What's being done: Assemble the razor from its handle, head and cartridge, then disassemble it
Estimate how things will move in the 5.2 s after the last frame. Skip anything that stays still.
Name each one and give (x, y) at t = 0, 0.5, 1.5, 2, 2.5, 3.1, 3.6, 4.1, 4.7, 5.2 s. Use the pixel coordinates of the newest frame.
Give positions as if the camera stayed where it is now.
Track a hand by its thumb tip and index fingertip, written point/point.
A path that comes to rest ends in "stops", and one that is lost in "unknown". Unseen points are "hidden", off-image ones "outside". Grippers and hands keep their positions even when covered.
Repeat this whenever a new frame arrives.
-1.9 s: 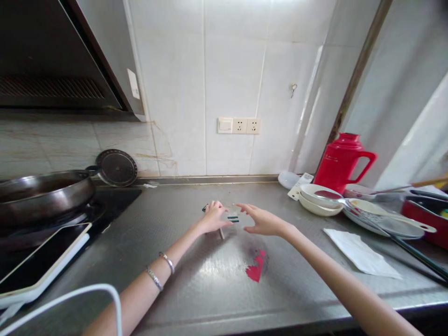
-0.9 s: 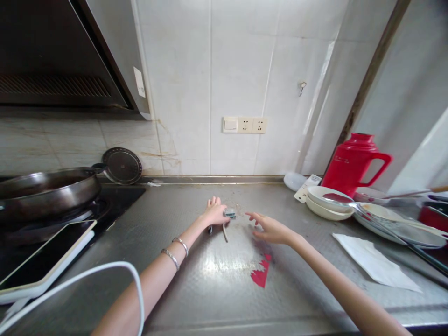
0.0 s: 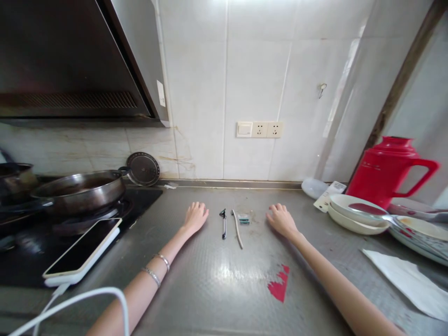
black and silver razor handle: (224, 225) (224, 225) (225, 223) (224, 216) (217, 216) (219, 217) (224, 208) (218, 207) (218, 213) (226, 212)
white toothbrush: (237, 229) (237, 229) (237, 229) (237, 229) (237, 229) (237, 229) (237, 229) (236, 226) (240, 216) (250, 199)
teal razor cartridge: (223, 214) (223, 214) (223, 212) (223, 204) (217, 205) (221, 208) (230, 217) stops
left hand: (209, 210)/(206, 209) (204, 215)/(202, 209) (227, 220)/(221, 223) (226, 212)/(225, 217) (218, 206)/(221, 213) (222, 208)/(221, 217) (225, 204)/(226, 214) (219, 203)/(224, 210) (223, 205)/(225, 209) (233, 212)/(226, 212)
right hand: (268, 214)/(270, 211) (267, 218)/(267, 213) (267, 218)/(267, 213) (267, 217)/(268, 213) (267, 218)/(268, 213) (267, 218)/(267, 213) (259, 207)/(254, 203) (236, 222)/(239, 226) (242, 216)/(243, 223) (256, 207)/(250, 203)

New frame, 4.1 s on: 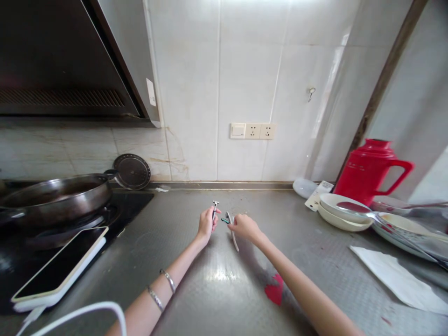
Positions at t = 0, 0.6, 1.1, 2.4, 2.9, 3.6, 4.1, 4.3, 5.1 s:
black and silver razor handle: (214, 214) (215, 219) (221, 219) (224, 219) stops
white toothbrush: (232, 231) (237, 220) (245, 205) (243, 211) stops
left hand: (214, 207)/(219, 213) (218, 209)/(220, 213) (228, 215)/(221, 216) (231, 218)/(225, 217) (231, 218)/(225, 217) (232, 219)/(226, 218) stops
right hand: (231, 225)/(234, 229) (237, 219)/(238, 226) (251, 209)/(245, 205) (247, 213)/(242, 209) stops

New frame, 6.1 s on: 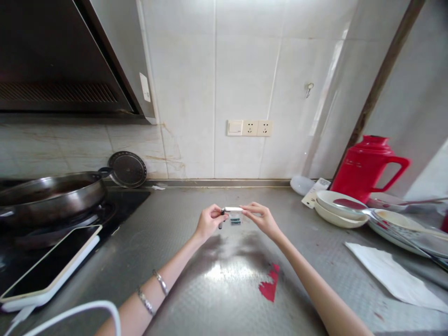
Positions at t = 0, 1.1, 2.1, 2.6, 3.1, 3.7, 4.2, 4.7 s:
white toothbrush: (239, 209) (239, 219) (237, 234) (236, 234) (237, 229) (247, 193) (239, 202) (235, 207)
right hand: (246, 211)/(240, 207) (237, 224)/(235, 211) (235, 233)/(238, 219) (234, 234)/(237, 220) (233, 231)/(237, 217) (246, 201)/(246, 184) (242, 207)/(238, 201) (238, 210)/(234, 204)

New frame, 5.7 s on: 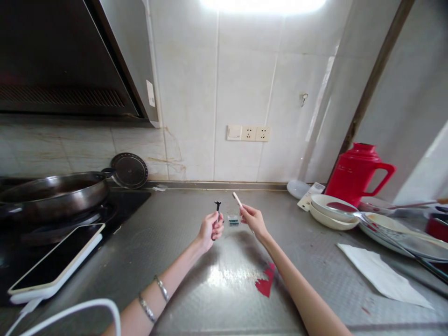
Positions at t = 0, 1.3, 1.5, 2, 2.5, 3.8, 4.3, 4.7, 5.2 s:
black and silver razor handle: (216, 218) (219, 209) (220, 212) (217, 211) (212, 210) (217, 213) (225, 223) (222, 220) (222, 219)
white toothbrush: (242, 206) (222, 237) (225, 228) (224, 237) (242, 200) (239, 216) (232, 210) stops
left hand: (220, 211)/(221, 218) (224, 218)/(222, 222) (225, 219)/(222, 222) (224, 213)/(221, 222) (216, 210)/(219, 210) (222, 215)/(223, 218) (230, 220)/(228, 227) (226, 217)/(225, 225) (227, 218)/(226, 226)
right hand: (239, 209)/(236, 205) (222, 218)/(218, 227) (223, 218)/(220, 225) (224, 222)/(221, 231) (243, 201)/(239, 206) (239, 213)/(241, 222) stops

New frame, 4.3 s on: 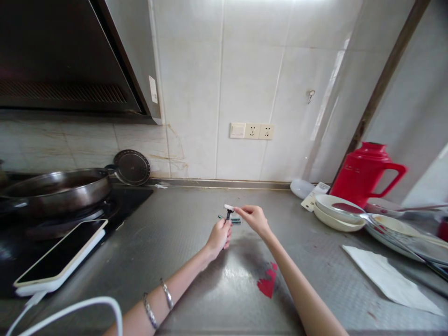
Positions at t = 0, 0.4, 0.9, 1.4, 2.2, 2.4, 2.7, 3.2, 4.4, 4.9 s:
black and silver razor handle: (227, 222) (224, 219) (224, 217) (223, 216) (212, 210) (211, 209) (211, 209) (213, 208) (220, 216) (219, 217)
white toothbrush: (234, 209) (235, 210) (237, 212) (239, 210) (245, 207) (242, 219) (233, 240) (229, 237) stops
left hand: (232, 219)/(231, 226) (228, 215)/(227, 223) (229, 217)/(228, 225) (228, 217)/(227, 224) (219, 207)/(217, 215) (217, 206)/(216, 213) (218, 206)/(216, 214) (218, 207)/(217, 215) (222, 214)/(226, 214) (222, 214)/(226, 214)
right hand: (238, 209)/(240, 217) (239, 210)/(241, 218) (238, 211)/(240, 219) (241, 210)/(242, 218) (244, 209)/(242, 217) (238, 214)/(242, 226) (231, 226)/(233, 232) (228, 225)/(232, 228) (238, 219)/(235, 221) (237, 217)/(235, 221)

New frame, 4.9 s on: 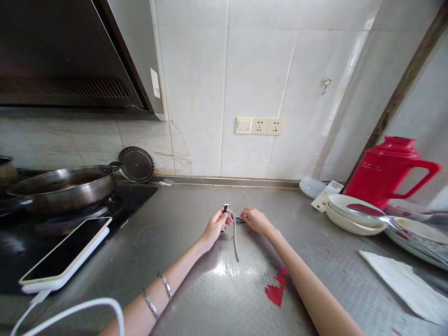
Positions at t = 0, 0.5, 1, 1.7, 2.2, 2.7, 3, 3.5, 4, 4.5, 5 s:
teal razor cartridge: (239, 218) (240, 217) (235, 207) (230, 205) (229, 205) (228, 205) (229, 205) (230, 207) (232, 204) (217, 199) (224, 208)
left hand: (227, 214)/(231, 213) (226, 212)/(229, 212) (230, 216)/(229, 214) (233, 222)/(229, 221) (233, 222)/(229, 221) (233, 223)/(230, 222) (235, 222)/(232, 226) (236, 221)/(233, 226) (235, 219)/(228, 218) (223, 208)/(226, 210) (214, 208)/(216, 212)
right hand: (242, 217)/(241, 220) (244, 216)/(241, 218) (239, 210)/(233, 207) (236, 206)/(229, 204) (236, 206)/(229, 205) (236, 207)/(229, 206) (236, 208)/(229, 208) (237, 208)/(230, 208) (238, 200)/(232, 205) (229, 215)/(231, 224) (227, 225)/(231, 235)

